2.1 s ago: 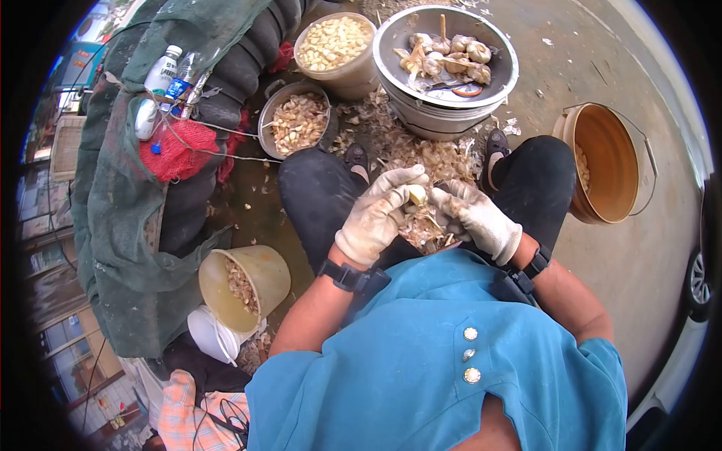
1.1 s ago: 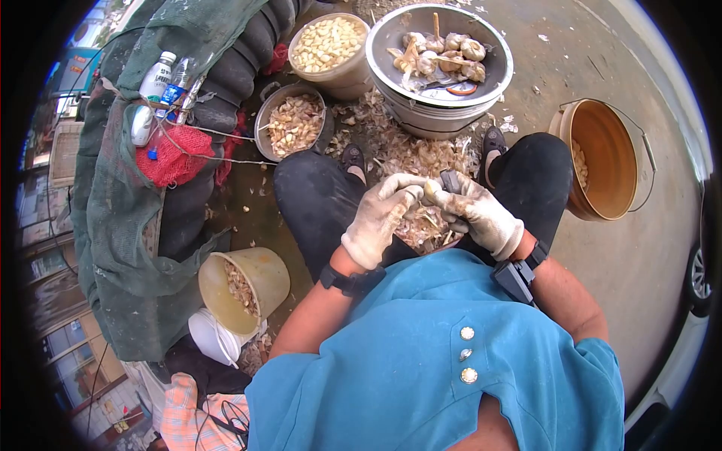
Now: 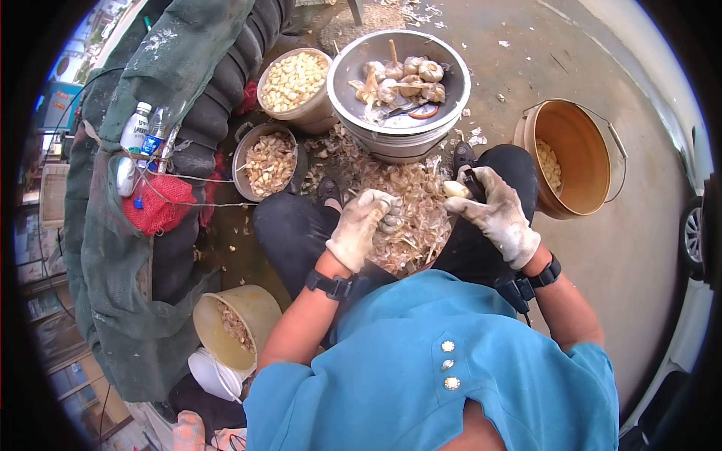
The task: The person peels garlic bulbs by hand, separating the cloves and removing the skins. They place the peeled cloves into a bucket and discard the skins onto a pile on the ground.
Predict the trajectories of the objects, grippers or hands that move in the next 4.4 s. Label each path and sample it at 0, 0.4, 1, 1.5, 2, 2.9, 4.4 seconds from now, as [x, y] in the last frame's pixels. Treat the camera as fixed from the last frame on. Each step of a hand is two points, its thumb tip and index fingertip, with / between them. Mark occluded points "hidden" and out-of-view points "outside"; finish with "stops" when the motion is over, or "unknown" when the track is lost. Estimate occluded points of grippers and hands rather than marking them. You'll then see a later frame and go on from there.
small dark-handled knife: [474, 186] [580, 164] [419, 78] [391, 72] [363, 67] [364, 87] [343, 88]
garlic bulb with long dry stalk: [368, 90] [368, 90] [368, 90] [364, 92] [348, 91] [359, 107] [335, 109]
left hand: [388, 201]/[396, 203] [382, 194]/[391, 193] [377, 145]/[385, 148] [363, 130]/[374, 132] [342, 107]/[340, 100] [346, 102]/[351, 97] [330, 109]/[327, 99]
right hand: [447, 203]/[465, 179] [566, 158]/[573, 157] [406, 88]/[414, 77] [363, 85]/[366, 76] [355, 83]/[355, 81] [351, 95]/[355, 100] [332, 94]/[334, 99]

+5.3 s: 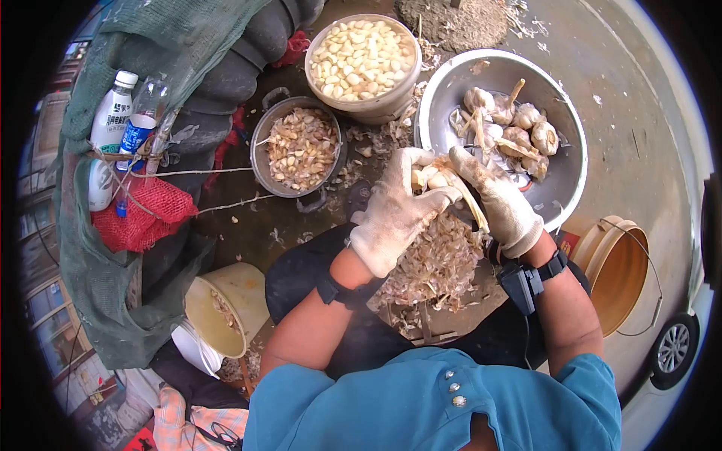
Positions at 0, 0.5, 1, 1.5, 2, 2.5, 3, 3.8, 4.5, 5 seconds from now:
small dark-handled knife: hidden hidden hidden hidden [473, 163] [492, 177] [513, 194] [580, 165] [534, 165] [502, 166]
garlic bulb with long dry stalk: [438, 178] [447, 181] [444, 181] [459, 168] [442, 182] [454, 186] [435, 156] [498, 188] hidden hidden
handful of garlic cloves: hidden hidden hidden hidden hidden hidden hidden hidden [502, 162] [456, 168]
left hand: [444, 191]/[438, 157] [418, 168]/[433, 164] [440, 175]/[437, 163] [426, 166]/[431, 167] [430, 175]/[442, 169] [424, 175]/[445, 166] [416, 140]/[416, 138] [490, 190]/[491, 187] [511, 170]/[504, 143] [465, 177]/[465, 147]
right hand: [462, 155]/[440, 161] [470, 151]/[448, 178] [470, 150]/[444, 173] [484, 143]/[459, 147] [455, 172]/[450, 164] [486, 152]/[473, 176] [517, 138]/[496, 146] [592, 135]/[572, 123] [517, 169]/[507, 152] [481, 177]/[480, 160]

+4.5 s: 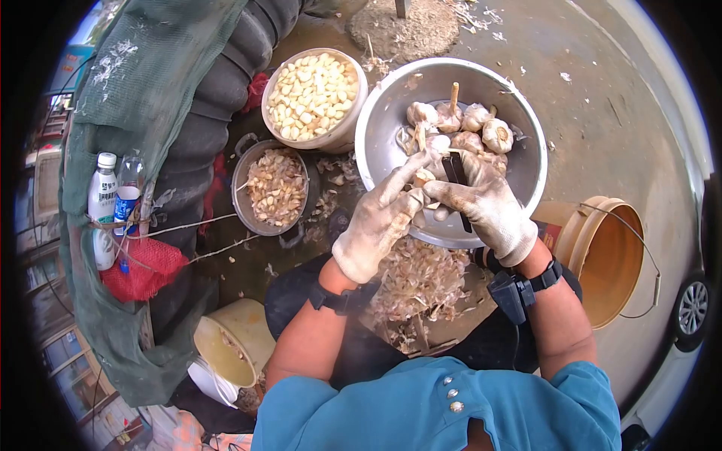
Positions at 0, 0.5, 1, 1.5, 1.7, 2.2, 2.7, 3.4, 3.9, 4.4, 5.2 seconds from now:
small dark-handled knife: [457, 178] [428, 185] [399, 209] [380, 222] [378, 224] [372, 240] [378, 269] [381, 259] [383, 250] [385, 257] [381, 246]
handful of garlic cloves: [422, 183] [383, 197] [369, 207] [361, 223] [360, 225] [359, 241] [359, 271] [355, 253] [357, 250] [366, 257] [357, 253]
left hand: [424, 192]/[428, 161] [391, 204]/[390, 174] [373, 216]/[368, 189] [368, 233]/[362, 210] [363, 237]/[362, 218] [355, 254]/[360, 244] [356, 287]/[361, 278] [351, 259]/[369, 244] [358, 260]/[371, 239] [363, 272]/[373, 252] [350, 249]/[374, 237]
right hand: [434, 188]/[428, 170] [402, 202]/[409, 182] [398, 223]/[395, 195] [380, 235]/[387, 219] [377, 239]/[384, 223] [380, 251]/[378, 239] [403, 279]/[375, 264] [385, 262]/[383, 260] [387, 265]/[393, 253] [392, 268]/[386, 258] [390, 256]/[392, 254]

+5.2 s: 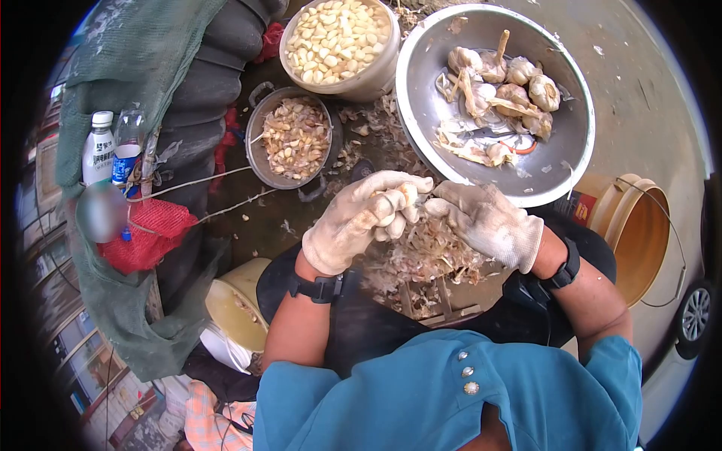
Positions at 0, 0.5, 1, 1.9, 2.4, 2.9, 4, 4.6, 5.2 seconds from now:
small dark-handled knife: [429, 197] hidden hidden hidden hidden hidden hidden hidden [473, 331]
handful of garlic cloves: [405, 203] [403, 210] [393, 270] [387, 394] [397, 389] [408, 372] [411, 401] [405, 359] [416, 352]
left hand: [400, 197]/[422, 185] [396, 205]/[417, 176] [377, 267]/[417, 232] [370, 407]/[414, 363] [383, 400]/[418, 362] [413, 397]/[424, 353] [408, 425]/[436, 365] [421, 358]/[438, 335] [424, 341]/[451, 324]
right hand: [440, 210]/[440, 208] [431, 221]/[440, 219] [433, 277]/[439, 265] [431, 384]/[419, 359] [435, 382]/[432, 356] [429, 389]/[434, 357] [433, 412]/[423, 384] [436, 396]/[436, 356] [447, 351]/[461, 322]

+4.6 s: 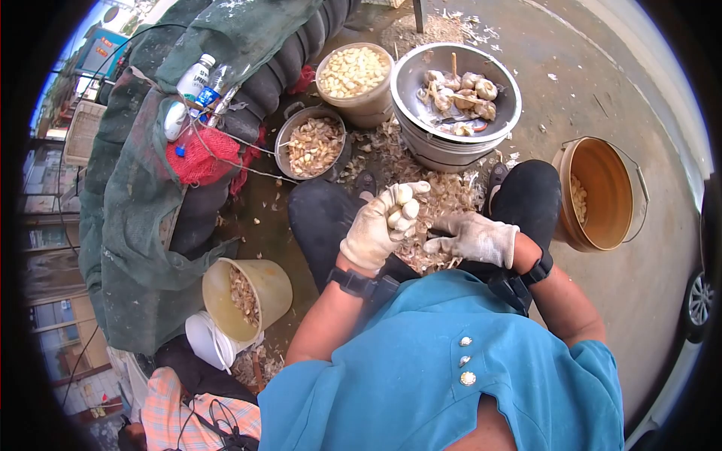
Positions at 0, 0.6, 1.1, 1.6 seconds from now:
small dark-handled knife: hidden [448, 189] [497, 169] [560, 174]
handful of garlic cloves: [398, 216] [408, 221] [411, 214] [428, 210]
left hand: [411, 206]/[422, 188] [412, 196]/[432, 193] [407, 191]/[433, 190] [436, 212]/[444, 197]
right hand: [431, 253]/[426, 236] [431, 201]/[440, 196] [487, 170]/[487, 177] [556, 176]/[548, 179]

